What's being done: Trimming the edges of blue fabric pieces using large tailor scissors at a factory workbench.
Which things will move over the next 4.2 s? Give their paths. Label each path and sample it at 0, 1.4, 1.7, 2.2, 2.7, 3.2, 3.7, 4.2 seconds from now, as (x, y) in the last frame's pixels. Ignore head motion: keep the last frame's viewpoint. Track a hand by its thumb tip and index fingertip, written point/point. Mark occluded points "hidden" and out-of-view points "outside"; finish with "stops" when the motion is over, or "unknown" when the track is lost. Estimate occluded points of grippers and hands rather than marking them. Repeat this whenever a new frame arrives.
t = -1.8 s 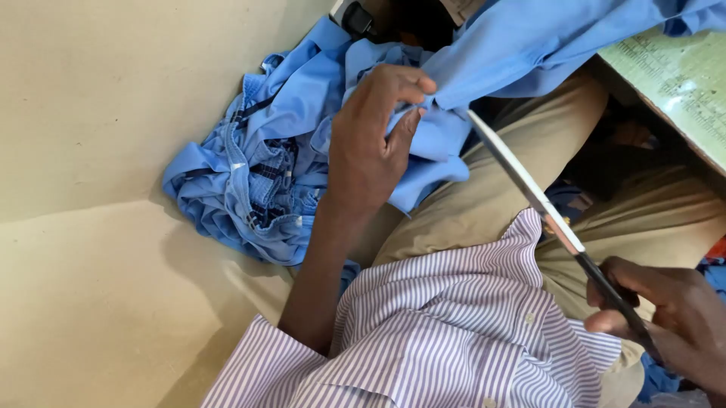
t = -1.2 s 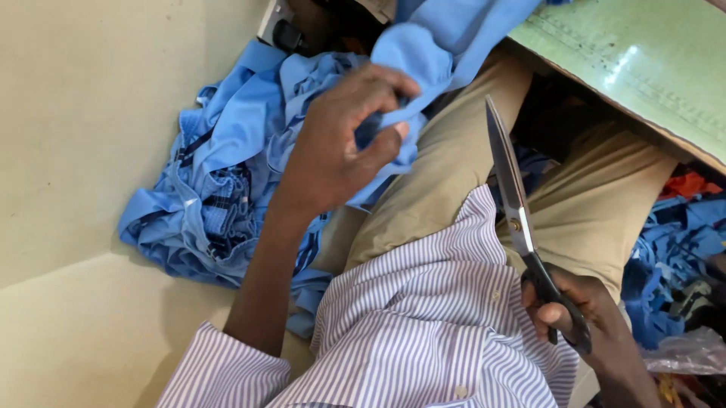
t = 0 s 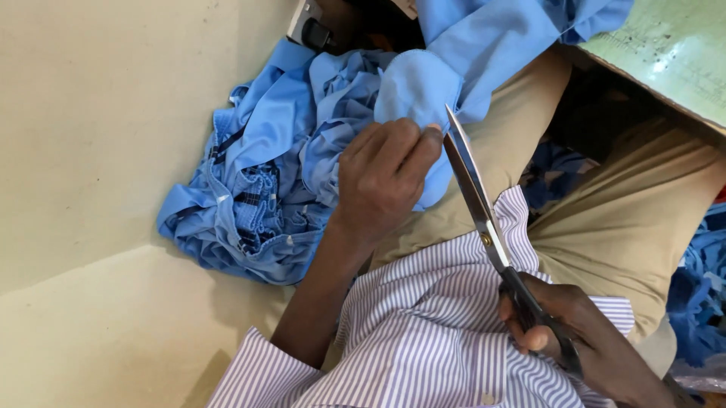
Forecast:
large black-handled tailor scissors: (496, 244) (492, 215) (492, 201) (520, 209) (528, 230) (504, 222) (508, 228) (518, 239)
chain of light blue fabric pieces: (442, 91) (428, 79) (392, 71) (401, 80) (465, 68) (449, 77) (438, 79) (460, 81)
left hand: (436, 125)/(432, 141) (383, 102)/(396, 121) (358, 96)/(367, 126) (376, 116)/(364, 110) (416, 105)/(444, 83) (449, 104)/(450, 113) (442, 101)/(437, 115) (438, 83)/(445, 76)
right hand: (531, 328)/(502, 327) (519, 295)/(506, 289) (518, 289)/(526, 274) (546, 288)/(557, 287) (565, 309)/(514, 305) (538, 298)/(503, 301) (517, 300)/(517, 313) (548, 317)/(517, 323)

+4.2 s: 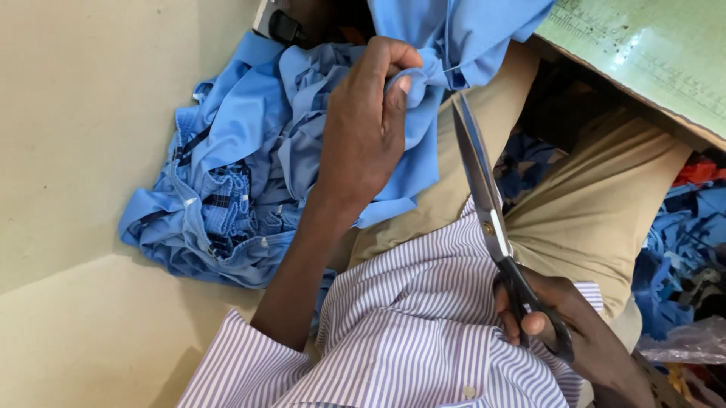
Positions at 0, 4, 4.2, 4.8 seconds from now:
large black-handled tailor scissors: (495, 232) hidden hidden (416, 209)
chain of light blue fabric pieces: (431, 74) (461, 114) (403, 95) (392, 75)
left hand: (407, 76)/(415, 69) (423, 133)/(418, 120) (354, 108)/(341, 101) (311, 124)/(313, 121)

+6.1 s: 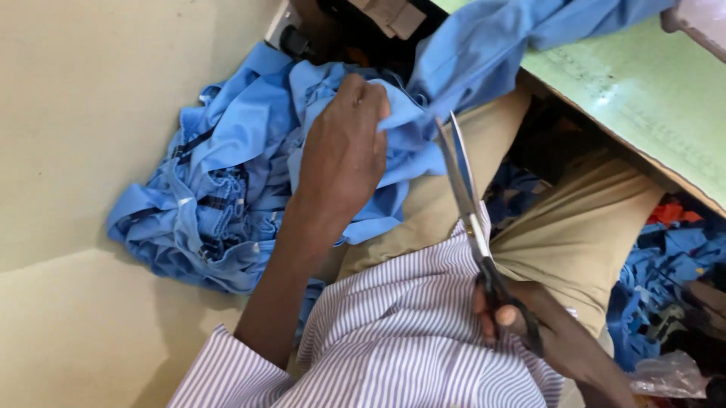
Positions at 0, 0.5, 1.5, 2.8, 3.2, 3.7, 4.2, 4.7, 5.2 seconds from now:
large black-handled tailor scissors: (475, 236) (456, 233) (488, 234) (502, 228) (508, 230) (487, 220) (484, 222) (492, 222) (553, 243)
chain of light blue fabric pieces: (425, 108) (406, 105) (425, 97) (410, 99) (453, 66) (457, 72) (449, 68) (447, 76) (488, 50)
left hand: (380, 137)/(384, 121) (390, 118)/(397, 132) (417, 110)/(413, 101) (382, 134)/(379, 107) (417, 110)/(430, 84) (430, 99)/(431, 120) (441, 107)/(435, 117) (439, 108)/(438, 117) (469, 79)/(472, 60)
right hand: (502, 305)/(479, 318) (491, 300)/(465, 319) (514, 297)/(489, 317) (529, 298)/(539, 317) (525, 303)/(511, 317) (528, 292)/(487, 307) (511, 293)/(483, 314) (500, 294)/(509, 316) (569, 317)/(551, 345)

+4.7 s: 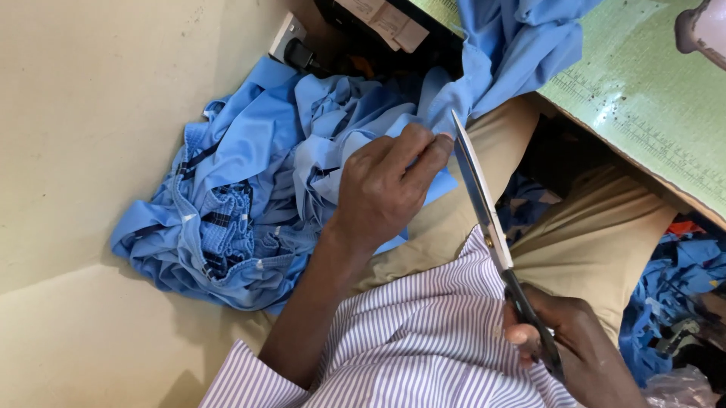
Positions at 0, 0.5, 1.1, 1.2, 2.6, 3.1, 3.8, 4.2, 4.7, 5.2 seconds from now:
large black-handled tailor scissors: (498, 245) (562, 268) (546, 261) (504, 260) (517, 244) (505, 257) (483, 276) (491, 280) (506, 287) (481, 254)
chain of light blue fabric pieces: (451, 100) (495, 74) (471, 93) (453, 96) (441, 100) (458, 89) (436, 111) (444, 104) (443, 107) (396, 111)
left hand: (444, 132)/(442, 141) (475, 103)/(478, 83) (371, 176)/(364, 163) (359, 166)/(356, 152) (418, 137)/(406, 138) (437, 117)/(427, 112) (421, 147)/(416, 172) (409, 139)/(411, 135) (415, 162)/(410, 170) (348, 162)/(343, 171)
right hand: (506, 322)/(516, 343) (579, 349)/(560, 374) (554, 350)/(541, 362) (523, 350)/(522, 363) (536, 325)/(530, 341) (553, 343)/(499, 343) (512, 358)/(498, 372) (520, 359)/(506, 376) (531, 363)/(512, 362) (501, 338)/(513, 332)

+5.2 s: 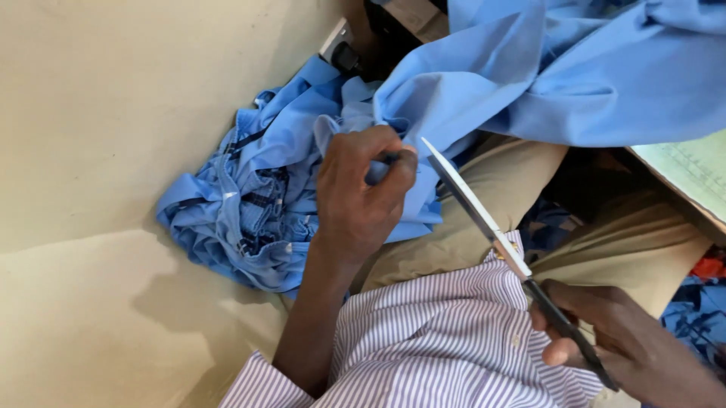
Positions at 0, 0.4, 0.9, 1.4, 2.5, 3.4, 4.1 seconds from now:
large black-handled tailor scissors: (512, 257) (527, 249) (559, 243) (622, 264) (476, 286) (494, 286) (482, 259)
chain of light blue fabric pieces: (459, 102) (450, 103) (504, 96) (579, 81) (490, 163) (484, 155) (487, 150)
left hand: (405, 147)/(402, 153) (401, 138)/(398, 153) (461, 126)/(461, 114) (540, 139)/(524, 135) (409, 155)/(407, 165) (405, 142)/(401, 145) (406, 145)/(412, 142)
right hand: (527, 340)/(537, 338) (547, 327)/(565, 329) (583, 318)/(538, 326) (652, 360)/(564, 344) (517, 361)/(479, 381) (508, 362)/(522, 389) (512, 334)/(494, 348)

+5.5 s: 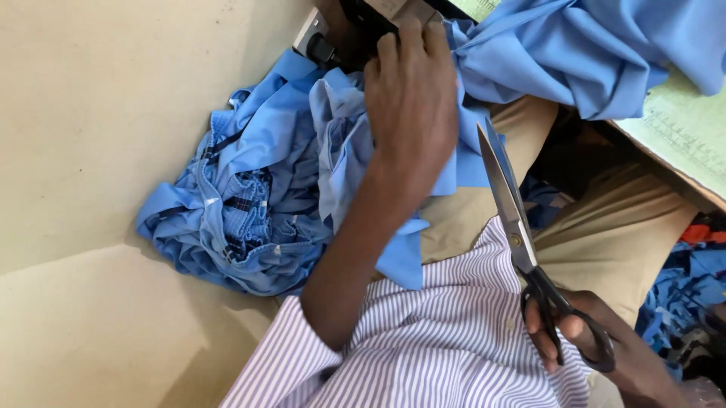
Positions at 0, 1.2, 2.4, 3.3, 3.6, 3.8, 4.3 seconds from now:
large black-handled tailor scissors: (521, 247) (493, 262) (479, 233) (494, 227) (494, 227) (499, 225) (515, 232)
chain of light blue fabric pieces: (476, 96) (462, 109) (436, 99) (419, 98) (421, 104) (418, 106) (448, 105)
left hand: (453, 87)/(435, 44) (423, 132)/(418, 154) (364, 124)/(367, 127) (357, 125)/(361, 152) (357, 126)/(364, 146) (360, 123)/(355, 145) (408, 133)/(388, 129)
right hand: (560, 310)/(529, 335) (506, 338)/(519, 365) (505, 316)/(505, 317) (520, 315)/(534, 307) (515, 318)/(533, 295) (525, 310)/(559, 303) (533, 308)/(533, 321)

